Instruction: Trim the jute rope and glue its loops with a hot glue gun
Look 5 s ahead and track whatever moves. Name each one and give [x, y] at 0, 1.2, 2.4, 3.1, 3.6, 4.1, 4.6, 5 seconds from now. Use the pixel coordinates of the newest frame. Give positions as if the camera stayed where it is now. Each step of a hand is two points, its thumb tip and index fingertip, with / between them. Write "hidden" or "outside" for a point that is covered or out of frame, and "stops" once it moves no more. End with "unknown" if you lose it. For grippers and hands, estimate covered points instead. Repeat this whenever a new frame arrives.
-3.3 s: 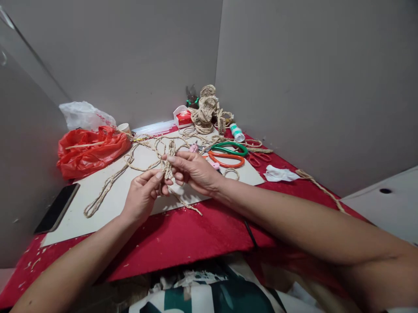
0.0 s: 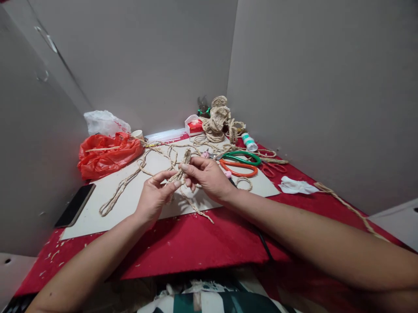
looped jute rope: [182, 170] [180, 175] [179, 177] [174, 179] [156, 185] [154, 185] [159, 186] [162, 185]
pink hot glue gun: [206, 156] [206, 156] [206, 156] [205, 163] [205, 166] [221, 148] [180, 180] [187, 179]
left hand: [182, 183]/[177, 175] [171, 174]/[173, 170] [180, 184]/[175, 177] [173, 176]/[169, 175] [153, 179]/[148, 177] [150, 179]/[146, 177] [155, 182]/[151, 180] [159, 183]/[154, 179]
right hand: [179, 165]/[187, 175] [180, 173]/[180, 175] [175, 176]/[184, 182] [185, 168]/[189, 175] [214, 175]/[213, 169] [223, 160]/[218, 151] [165, 198]/[172, 198] [171, 195]/[175, 199]

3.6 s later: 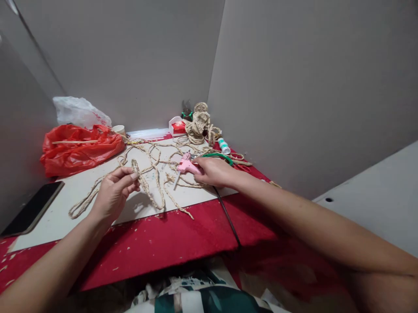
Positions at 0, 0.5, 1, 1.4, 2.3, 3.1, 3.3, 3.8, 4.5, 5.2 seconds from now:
pink hot glue gun: [188, 166] [203, 149] [166, 177] [172, 176] [179, 176] [170, 183] [171, 182] [171, 183] [171, 185] [170, 187]
right hand: [197, 175]/[195, 169] [205, 160]/[201, 152] [152, 195]/[158, 195] [157, 192]/[161, 196] [162, 187]/[165, 190] [157, 193]/[171, 202] [158, 193]/[166, 200] [159, 192]/[161, 199] [158, 195]/[156, 198] [157, 196]/[151, 192]

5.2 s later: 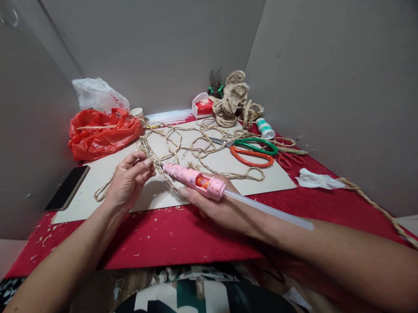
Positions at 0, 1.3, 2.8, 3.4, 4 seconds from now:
looped jute rope: [158, 167] [147, 159] [165, 174] [167, 178] [168, 182]
pink hot glue gun: [195, 180] [208, 166] [225, 168] stops
left hand: [153, 161]/[146, 157] [141, 156]/[134, 153] [164, 178]/[158, 173] [166, 179]/[161, 174] [168, 183]/[162, 178]
right hand: [178, 190]/[170, 183] [191, 175]/[195, 176] [160, 179]/[171, 179] [160, 179]/[171, 177] [164, 182]/[175, 179]

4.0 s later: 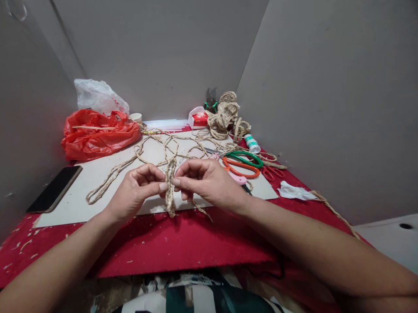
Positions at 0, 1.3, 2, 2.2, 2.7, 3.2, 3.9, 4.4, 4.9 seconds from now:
looped jute rope: [170, 185] [166, 180] [168, 180] [166, 177] [165, 178] [165, 179] [165, 177] [158, 179] [157, 177]
left hand: [170, 186]/[164, 182] [163, 175]/[159, 174] [167, 181]/[161, 172] [166, 180]/[158, 172] [164, 180]/[157, 167] [164, 178]/[156, 166] [168, 189]/[168, 170] [167, 185]/[167, 179] [164, 183]/[164, 178]
right hand: [169, 185]/[177, 183] [167, 182]/[173, 185] [164, 190]/[175, 183] [165, 201]/[174, 196] [179, 196]/[177, 200] [168, 204]/[173, 199] [174, 189]/[174, 189] [173, 188]/[168, 191] [171, 189]/[168, 186]

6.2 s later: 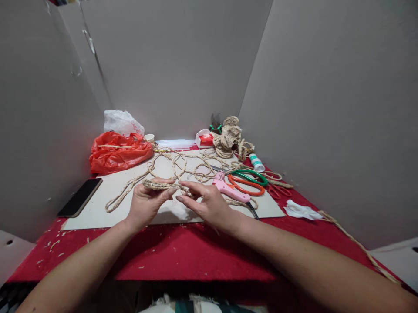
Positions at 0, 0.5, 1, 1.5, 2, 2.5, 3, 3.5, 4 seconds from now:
looped jute rope: [162, 185] [163, 203] [174, 203] [192, 183] [182, 187] [183, 187] [184, 186] [183, 188] [179, 196]
left hand: [176, 191]/[174, 185] [170, 198]/[176, 189] [175, 201]/[183, 187] [161, 176]/[160, 192] [171, 183]/[165, 189] [168, 177]/[161, 195] [173, 184]/[169, 188] [172, 181]/[167, 191] [181, 191]/[176, 188]
right hand: [179, 197]/[176, 185] [184, 190]/[182, 172] [170, 203]/[180, 174] [191, 192]/[190, 158] [179, 194]/[181, 164] [180, 198]/[179, 168] [181, 198]/[179, 168] [180, 199]/[180, 167] [176, 207]/[174, 172]

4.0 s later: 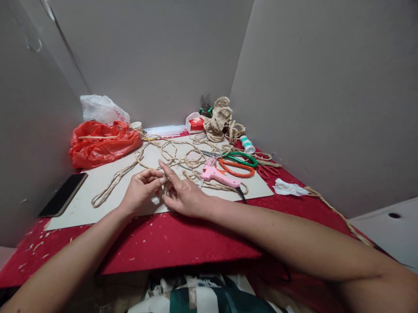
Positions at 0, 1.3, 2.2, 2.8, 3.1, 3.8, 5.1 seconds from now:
looped jute rope: [167, 185] [157, 186] [158, 188] [158, 189] [160, 190] [163, 192] [161, 194]
pink hot glue gun: [219, 176] [213, 171] [205, 169] [198, 167] [198, 169] [200, 173] [196, 175]
left hand: [168, 180]/[163, 178] [160, 175]/[157, 171] [160, 175]/[157, 174] [161, 176]/[158, 174] [162, 176]/[161, 175] [166, 179]/[164, 179] [167, 180]/[165, 180]
right hand: [165, 197]/[160, 161] [218, 172]/[215, 158] unknown

